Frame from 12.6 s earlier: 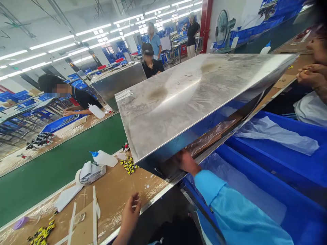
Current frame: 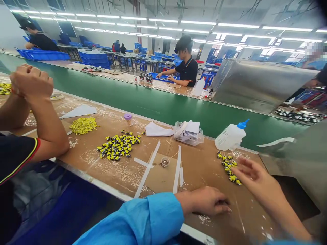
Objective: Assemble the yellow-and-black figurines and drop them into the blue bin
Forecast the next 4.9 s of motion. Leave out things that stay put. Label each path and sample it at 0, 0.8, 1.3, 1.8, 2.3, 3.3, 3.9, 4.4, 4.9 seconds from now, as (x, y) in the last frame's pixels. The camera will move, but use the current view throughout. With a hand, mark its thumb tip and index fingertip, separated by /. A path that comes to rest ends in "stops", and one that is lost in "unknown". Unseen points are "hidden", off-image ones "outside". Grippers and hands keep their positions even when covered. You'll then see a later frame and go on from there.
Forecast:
left hand: (232, 215)/(230, 208) (169, 224)/(174, 212) (148, 155)/(148, 152) (158, 146)/(155, 145) (158, 148)/(156, 146) (155, 152)/(154, 151) (158, 147)/(155, 147) (159, 143)/(157, 144) (160, 141)/(158, 141)

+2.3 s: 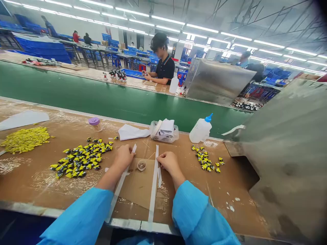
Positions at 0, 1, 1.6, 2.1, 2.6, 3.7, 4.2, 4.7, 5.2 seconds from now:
left hand: (133, 153)/(131, 151) (131, 158)/(129, 157) (133, 152)/(131, 153) (135, 148)/(133, 149) (135, 144)/(134, 146) (135, 144)/(134, 145) (133, 143)/(134, 143) (134, 147)/(134, 148) (133, 145)/(134, 146)
right hand: (158, 157)/(160, 161) (158, 155)/(159, 160) (158, 154)/(159, 159) (157, 152)/(159, 158) (159, 147)/(161, 147) stops

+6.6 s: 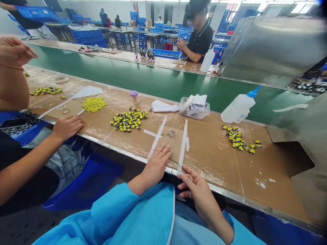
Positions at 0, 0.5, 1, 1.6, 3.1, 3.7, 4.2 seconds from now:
left hand: (168, 161)/(174, 153) (168, 159)/(175, 151) (167, 159)/(175, 150) (168, 159)/(174, 151) (151, 155)/(150, 152) (150, 158)/(149, 154) (150, 154)/(149, 153)
right hand: (181, 173)/(183, 167) (179, 169)/(181, 171) (179, 167)/(182, 172) (182, 169)/(182, 172) (181, 155)/(185, 160) (180, 152)/(184, 158) (180, 152)/(184, 157)

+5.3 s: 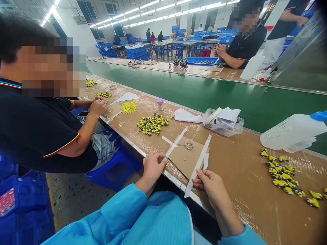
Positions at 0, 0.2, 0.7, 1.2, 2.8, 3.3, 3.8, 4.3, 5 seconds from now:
cardboard mat with white tape strips and a small glue cup: (186, 157) (187, 156) (186, 157) (186, 157) (187, 157) (188, 158) (187, 149) (186, 153) (185, 155)
left hand: (165, 162)/(164, 159) (165, 162)/(165, 160) (170, 143)/(172, 142) (170, 142)/(171, 143) (163, 161)/(164, 159) (166, 160)/(166, 158) unknown

